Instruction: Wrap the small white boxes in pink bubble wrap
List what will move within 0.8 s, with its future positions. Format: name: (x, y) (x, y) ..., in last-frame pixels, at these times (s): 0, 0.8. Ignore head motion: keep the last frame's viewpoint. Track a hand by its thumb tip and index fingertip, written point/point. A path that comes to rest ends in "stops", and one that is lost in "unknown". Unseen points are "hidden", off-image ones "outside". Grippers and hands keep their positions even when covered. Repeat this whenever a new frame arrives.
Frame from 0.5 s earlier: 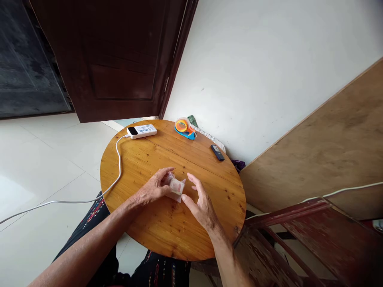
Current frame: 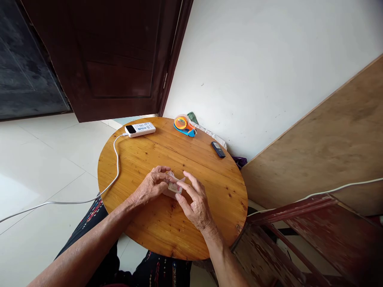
right hand: (179, 193)/(176, 183) (195, 187)/(191, 186)

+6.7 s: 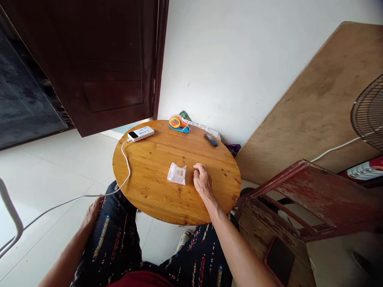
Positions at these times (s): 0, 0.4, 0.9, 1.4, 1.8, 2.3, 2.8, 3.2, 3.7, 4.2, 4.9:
pink bubble wrap sheet: (177, 174) (177, 174) (175, 174) (177, 174) (178, 176) (179, 176) (179, 174) (181, 177) (181, 180) (182, 174) (181, 175)
small white box with red logo: (178, 174) (178, 174) (176, 175) (177, 175) (178, 177) (180, 176) (178, 178) (180, 185) (178, 190) (179, 184) (181, 177)
right hand: (196, 172)/(192, 168) (195, 172)/(191, 169) (185, 177)/(182, 172) (181, 176)/(180, 175) (183, 172)/(180, 175) (184, 165)/(181, 169) (185, 150)/(181, 153) (189, 149)/(188, 155) (186, 157)/(183, 154) (194, 150)/(195, 144) (190, 157)/(196, 165)

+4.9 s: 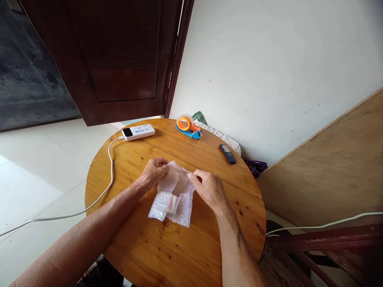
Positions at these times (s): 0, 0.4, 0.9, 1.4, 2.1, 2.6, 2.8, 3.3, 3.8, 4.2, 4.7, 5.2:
pink bubble wrap sheet: (174, 194) (176, 189) (176, 189) (171, 180) (172, 183) (168, 204) (167, 191) (170, 198) (169, 194) (165, 198) (159, 194) (160, 191)
small white box with red logo: (169, 203) (169, 203) (169, 203) (169, 203) (169, 203) (169, 191) (171, 192) (215, 198) stops
left hand: (170, 169)/(171, 169) (169, 162)/(166, 162) (164, 173)/(167, 157) (153, 160)/(153, 153) (162, 175)/(168, 174) (158, 197)/(163, 181) (167, 215)/(167, 176) (170, 232)/(171, 187) (169, 233)/(171, 189) (156, 233)/(167, 194) (176, 239)/(186, 204) (172, 245)/(186, 204)
right hand: (190, 173)/(196, 186) (194, 172)/(197, 183) (194, 176)/(190, 176) (200, 175)/(192, 173) (179, 200)/(176, 211) (176, 201)/(174, 188) (174, 199)/(173, 182) (220, 206)/(227, 189) (188, 208)/(184, 196) (185, 215)/(186, 200) (188, 212)/(187, 200) (189, 209)/(186, 200)

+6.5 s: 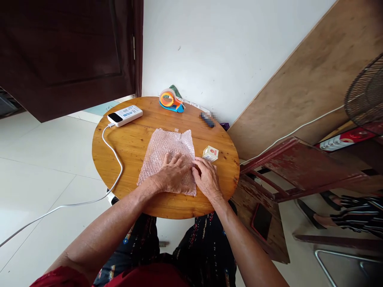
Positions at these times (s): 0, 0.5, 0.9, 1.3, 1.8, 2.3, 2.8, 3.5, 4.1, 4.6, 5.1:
small white box with red logo: (211, 154) (211, 154) (211, 154) (211, 154) (211, 154) (211, 154) (211, 154) (211, 154) (211, 154) (210, 154) (179, 155)
right hand: (195, 167)/(190, 163) (195, 167)/(190, 163) (195, 167)/(190, 163) (195, 167)/(191, 163) (195, 167)/(191, 163) (195, 167)/(190, 162) (195, 166)/(191, 162) (185, 166)/(178, 163) (188, 152)/(185, 146) (207, 156)/(208, 144) (178, 159)/(178, 150)

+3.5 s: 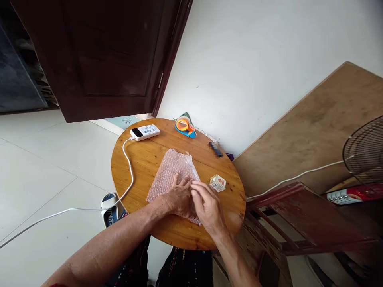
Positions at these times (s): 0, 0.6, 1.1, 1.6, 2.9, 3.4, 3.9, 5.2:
pink bubble wrap sheet: (175, 182) (176, 184) (177, 183) hidden (180, 189) (179, 188) (179, 188) (184, 176)
small white box with red logo: (218, 183) (218, 183) (217, 183) (194, 179) (187, 180) (186, 182) (188, 182) (189, 183)
left hand: (197, 213)/(199, 193) (198, 222)/(201, 192) (197, 221)/(198, 194) unknown
right hand: (194, 191)/(187, 187) (195, 177)/(193, 170) (213, 184)/(215, 173) (189, 183)/(189, 173) (185, 189)/(184, 175) (182, 190)/(184, 178) (183, 188)/(184, 178) (195, 180)/(194, 182)

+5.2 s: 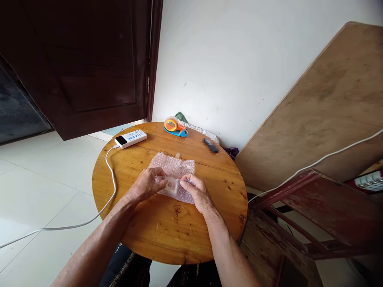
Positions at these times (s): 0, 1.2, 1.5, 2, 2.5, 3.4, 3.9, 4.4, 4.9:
pink bubble wrap sheet: (173, 178) (171, 182) (170, 177) (166, 178) (163, 176) (176, 183) (175, 180) (173, 178) (170, 178)
left hand: (165, 180)/(165, 182) (163, 183)/(169, 175) (164, 182)/(168, 175) (143, 178)/(143, 173) (143, 184)/(142, 185) (166, 191)/(168, 195) (167, 193)/(172, 187) (171, 192)/(172, 191) (171, 192)/(170, 179)
right hand: (180, 181)/(182, 184) (184, 184)/(185, 181) (174, 192)/(168, 192) (164, 197)/(162, 192) (163, 195)/(162, 192) (191, 194)/(195, 183) (185, 190)/(185, 178) (174, 182)/(173, 175) (177, 194)/(168, 176)

